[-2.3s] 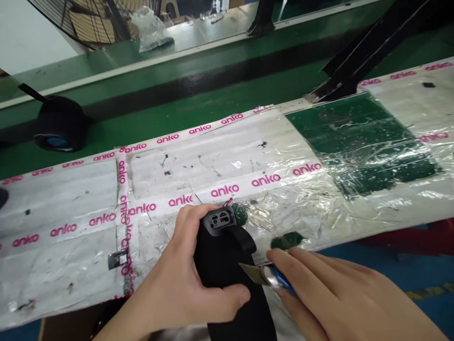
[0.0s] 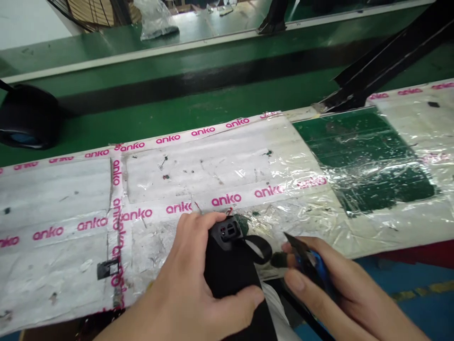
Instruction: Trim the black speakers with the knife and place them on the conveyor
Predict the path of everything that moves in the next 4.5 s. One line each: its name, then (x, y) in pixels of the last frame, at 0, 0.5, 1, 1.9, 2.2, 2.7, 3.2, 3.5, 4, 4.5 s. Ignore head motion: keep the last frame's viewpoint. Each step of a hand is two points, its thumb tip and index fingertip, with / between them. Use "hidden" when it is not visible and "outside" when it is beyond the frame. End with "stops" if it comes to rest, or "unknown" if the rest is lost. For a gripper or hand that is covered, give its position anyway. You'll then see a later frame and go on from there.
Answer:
black fabric-covered speaker: (234, 270) (264, 269) (220, 289) (227, 276) (229, 277) (233, 284) (235, 277) (232, 279) (255, 287) (232, 288)
blue utility knife: (312, 265) (325, 260) (300, 263) (260, 269) (259, 261) (269, 277) (272, 269) (281, 272) (312, 272) (276, 279)
left hand: (246, 293)/(230, 217) (271, 288)/(239, 224) (222, 299)/(220, 252) (226, 292)/(227, 256) (230, 287)/(228, 255) (239, 287)/(230, 258) (237, 276)/(230, 256) (220, 281)/(227, 211) (264, 282)/(244, 238) (235, 302)/(224, 259)
right hand: (288, 271)/(277, 249) (299, 254)/(299, 241) unknown

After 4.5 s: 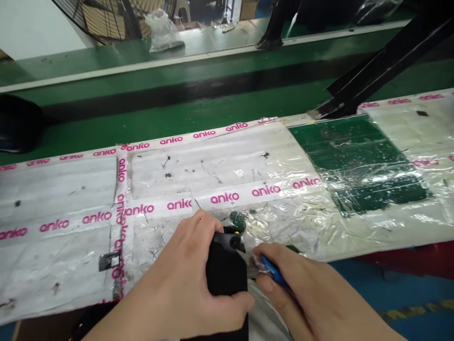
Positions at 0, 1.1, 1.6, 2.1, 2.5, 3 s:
blue utility knife: (268, 267) (254, 270) (254, 265) (255, 260) (255, 256) (259, 261)
left hand: (230, 291)/(220, 249) (225, 285)/(226, 248) (224, 284)/(228, 248) (227, 286)/(229, 251) (236, 282)/(231, 247) (234, 283)/(224, 247)
right hand: (264, 270)/(249, 258) (284, 287)/(248, 258) unknown

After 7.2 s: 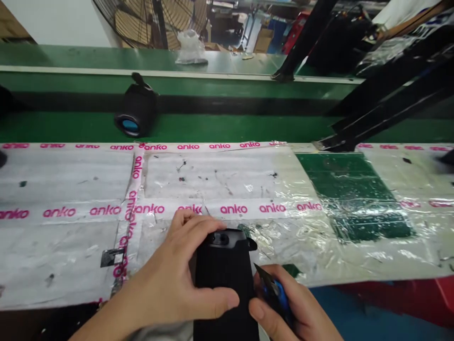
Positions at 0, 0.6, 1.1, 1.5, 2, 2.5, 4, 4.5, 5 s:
black fabric-covered speaker: (224, 279) (221, 278) (218, 274) (222, 278) (227, 287) (234, 289) (239, 310) (231, 316) (254, 311)
blue utility knife: hidden hidden hidden hidden (255, 267) (264, 282) (253, 258) (355, 267) (300, 301)
left hand: (228, 297)/(225, 235) (215, 293)/(216, 254) (221, 297)/(217, 253) (228, 307)/(222, 256) (231, 287)/(224, 254) (234, 285)/(233, 264) (243, 280)/(233, 265) (240, 272)/(220, 245) (243, 307)/(231, 241)

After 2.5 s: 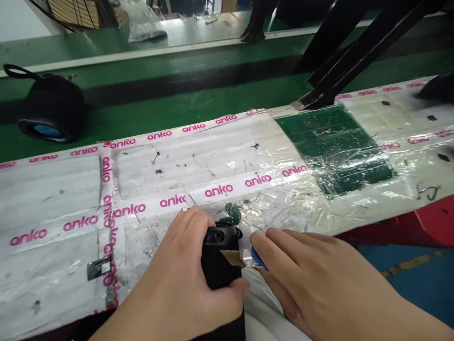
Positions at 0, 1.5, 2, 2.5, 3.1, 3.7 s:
black fabric-covered speaker: (221, 273) (228, 292) (221, 300) (245, 289) (220, 287) (227, 271)
blue utility knife: (253, 258) (240, 237) (336, 223) (289, 267) (273, 275) (282, 254)
left hand: (223, 268)/(216, 249) (231, 261)/(218, 249) (226, 255)/(203, 233) (235, 287)/(215, 225) (228, 257)/(207, 245) (235, 285)/(213, 215)
right hand: (270, 256)/(249, 249) (271, 253)/(260, 256) (309, 230)/(318, 231) (278, 275)/(272, 250) (259, 279)/(248, 253) (261, 270)/(263, 239)

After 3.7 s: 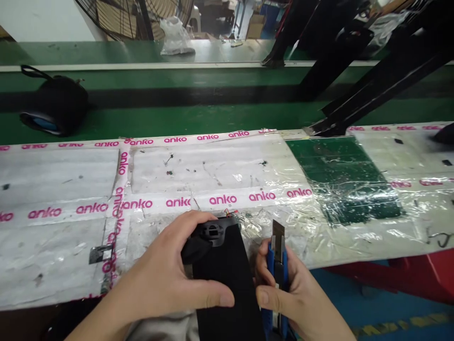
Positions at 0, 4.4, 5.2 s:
blue utility knife: (278, 270) (262, 272) (252, 269)
left hand: (229, 291)/(216, 221) (224, 297)/(222, 235) (221, 296)/(221, 231)
right hand: (256, 281)/(261, 253) (268, 274)/(248, 251) (272, 275)/(246, 248)

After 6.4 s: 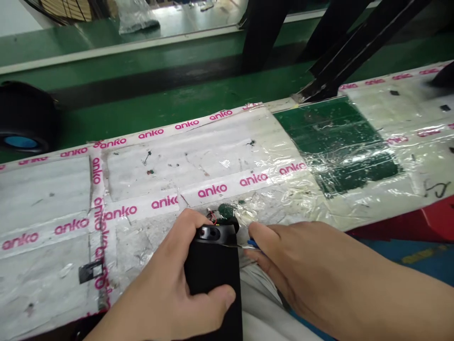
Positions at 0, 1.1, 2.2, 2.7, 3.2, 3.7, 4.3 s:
black fabric-covered speaker: (214, 277) (214, 276) (218, 277) (221, 281) (218, 293) (217, 283) (240, 273)
blue utility knife: (250, 244) (249, 255) (250, 246) (250, 243) (290, 234) (258, 262) (295, 255)
left hand: (218, 286)/(215, 242) (221, 282)/(218, 234) (220, 282)/(221, 244) (225, 276)/(227, 238) (227, 277)/(219, 238) (216, 254)/(212, 226) (241, 280)/(214, 210)
right hand: (270, 254)/(258, 260) (269, 253)/(251, 257) (277, 260)/(257, 259) (278, 261)/(255, 250) (279, 244)/(285, 255) (223, 303)/(238, 258) (270, 253)/(275, 238)

